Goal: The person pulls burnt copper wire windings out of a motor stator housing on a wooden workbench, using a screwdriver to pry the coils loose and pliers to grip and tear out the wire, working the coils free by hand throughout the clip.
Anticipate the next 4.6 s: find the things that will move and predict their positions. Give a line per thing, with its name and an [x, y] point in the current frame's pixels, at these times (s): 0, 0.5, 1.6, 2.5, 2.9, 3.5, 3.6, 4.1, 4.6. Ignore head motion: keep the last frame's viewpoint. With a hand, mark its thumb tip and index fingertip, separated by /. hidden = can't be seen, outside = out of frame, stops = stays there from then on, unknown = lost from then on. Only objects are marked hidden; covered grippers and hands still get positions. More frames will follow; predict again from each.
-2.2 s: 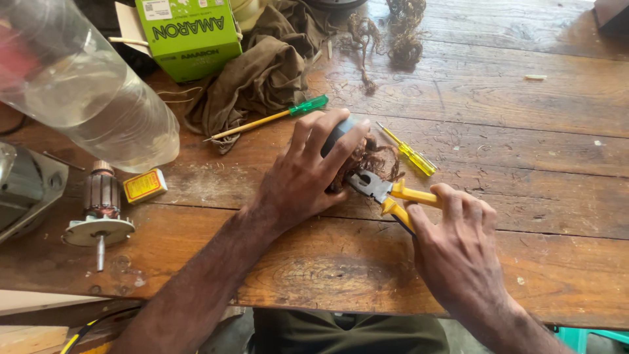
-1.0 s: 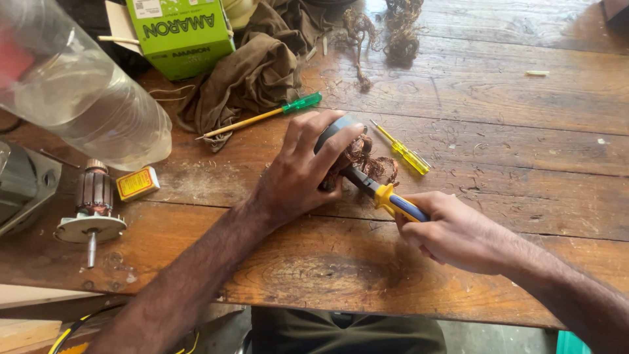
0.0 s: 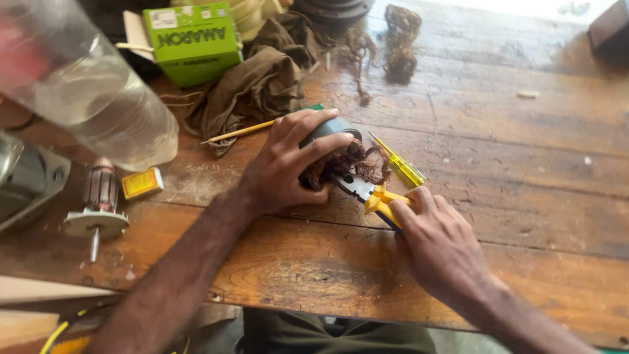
grey motor stator with copper windings: [334, 149] [328, 143] [338, 139] [338, 148] [344, 150] [345, 152] stops
yellow-handled pliers: [377, 199] [461, 202] [479, 170] stops
left hand: [327, 189]/[346, 137] [327, 167]/[323, 142] [333, 184]/[319, 169] [333, 169]/[322, 167] [333, 168]/[326, 164] [334, 169]/[325, 166] [332, 171]/[325, 167] [337, 172]/[331, 167] [340, 172]/[334, 167]
right hand: [395, 233]/[393, 203] [454, 235]/[453, 227] [336, 188]/[336, 158] [331, 204]/[348, 189] [330, 202]/[337, 182] [347, 203]/[346, 187] [342, 204]/[344, 188] [342, 198]/[345, 181] [338, 194]/[347, 181]

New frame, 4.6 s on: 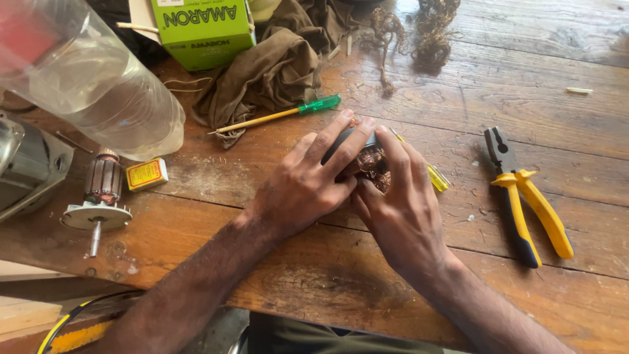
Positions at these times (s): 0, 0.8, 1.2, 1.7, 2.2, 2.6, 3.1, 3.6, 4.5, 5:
left hand: [355, 174]/[348, 168] [345, 175]/[345, 168] [354, 181]/[347, 167] [355, 193]/[351, 170] [347, 193]/[334, 179] [362, 187]/[351, 170] [354, 185]/[336, 179] [348, 172]/[331, 175] [371, 191]/[351, 172] [334, 167]/[340, 128]
right hand: [351, 196]/[362, 183] [348, 185]/[371, 135] [359, 186]/[365, 169] [354, 194]/[361, 183] [367, 200]/[362, 180] [378, 182]/[376, 166] [406, 163]/[404, 146] [413, 156]/[411, 145] [360, 199]/[360, 187] [352, 202]/[369, 187]

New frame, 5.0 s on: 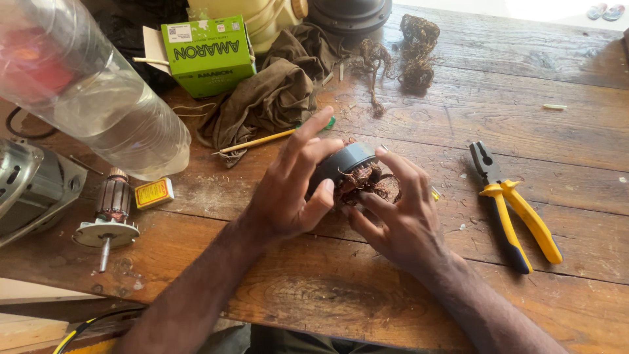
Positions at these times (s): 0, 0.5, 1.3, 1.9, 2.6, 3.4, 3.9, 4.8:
left hand: [329, 182]/[333, 146] [348, 180]/[346, 136] [355, 187]/[351, 139] [357, 188]/[354, 141] [357, 189]/[354, 142] [355, 186]/[353, 140] [359, 185]/[354, 139] [353, 178]/[351, 139]
right hand: [348, 216]/[364, 201] [353, 226]/[353, 211] [354, 202]/[355, 189] [352, 208]/[361, 186] [348, 203]/[355, 177] [346, 204]/[351, 175] [352, 196]/[355, 175] [348, 198]/[354, 184]

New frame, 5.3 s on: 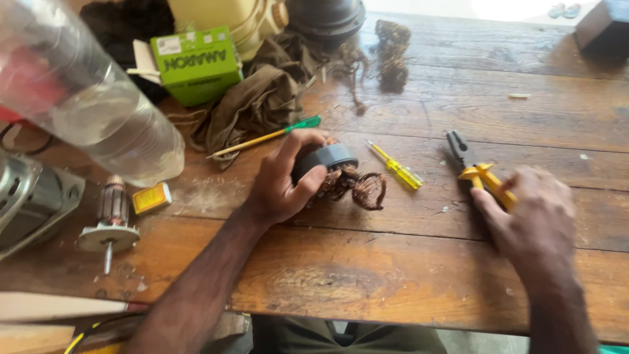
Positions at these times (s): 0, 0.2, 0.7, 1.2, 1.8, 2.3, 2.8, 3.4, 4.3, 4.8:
yellow-handled pliers: [477, 173] [475, 172] [436, 219] [376, 218] [375, 212] [371, 213] [378, 209] [374, 208] [421, 235] [481, 193]
left hand: [319, 167]/[319, 138] [326, 160]/[322, 138] [318, 153]/[320, 132] [329, 161]/[327, 135] [331, 162]/[328, 137] [333, 159]/[329, 136] [332, 159]/[330, 136] [334, 156]/[331, 133] [326, 165]/[315, 149] [326, 168]/[329, 177]
right hand: [473, 194]/[502, 191] [467, 208]/[493, 198] [446, 252]/[443, 250] [384, 257]/[392, 224] [398, 238]/[402, 223] [388, 249]/[397, 254] [405, 244]/[401, 224] [394, 238]/[396, 226] [432, 284]/[417, 264] [478, 219]/[492, 201]

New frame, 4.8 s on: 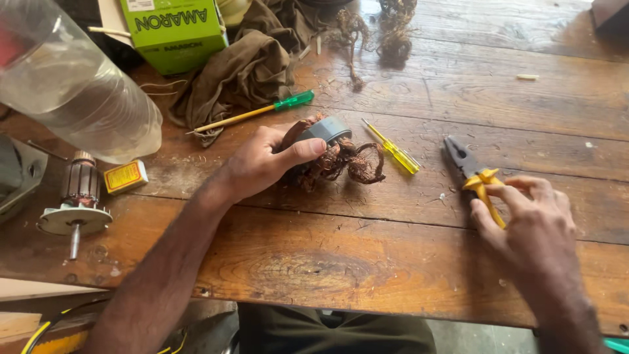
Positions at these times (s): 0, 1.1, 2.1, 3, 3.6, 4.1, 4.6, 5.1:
left hand: [315, 148]/[320, 157] [317, 152]/[326, 135] [320, 152]/[328, 128] [322, 148]/[331, 127] [323, 149]/[336, 134] [332, 152]/[333, 132] [323, 156]/[331, 138] [335, 155]/[337, 142]
right hand: [475, 207]/[491, 189] [332, 203]/[333, 178] [338, 192]/[336, 171] [341, 177]/[350, 119] [335, 174]/[341, 100] [336, 164]/[347, 117] [333, 169]/[344, 98] [329, 150]/[343, 116]

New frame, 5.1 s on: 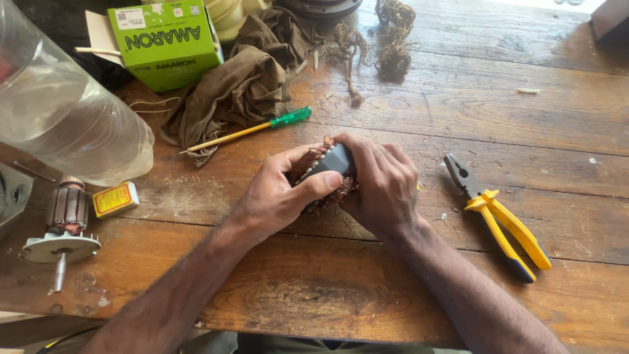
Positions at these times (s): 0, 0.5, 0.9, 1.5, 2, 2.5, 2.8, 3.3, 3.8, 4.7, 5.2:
grey motor stator with copper windings: [327, 171] [321, 168] [313, 170] [310, 166] [310, 168] [312, 166] [315, 167] stops
left hand: [334, 179]/[335, 162] [320, 166]/[323, 153] [309, 172]/[316, 158] [302, 159]/[277, 148] [305, 158]/[281, 154] [311, 155]/[290, 152] [313, 156]/[292, 151] [308, 154]/[287, 150] [304, 152]/[284, 151] [306, 153]/[286, 156] [304, 154]/[286, 156]
right hand: [326, 171]/[342, 137] [338, 185]/[337, 128] [330, 198]/[327, 122] [346, 209]/[341, 170] [330, 203]/[340, 193] [325, 187]/[331, 163] [324, 186]/[328, 166] [329, 213]/[330, 193] [326, 207]/[333, 187] [325, 195]/[328, 173] [319, 192]/[329, 169]

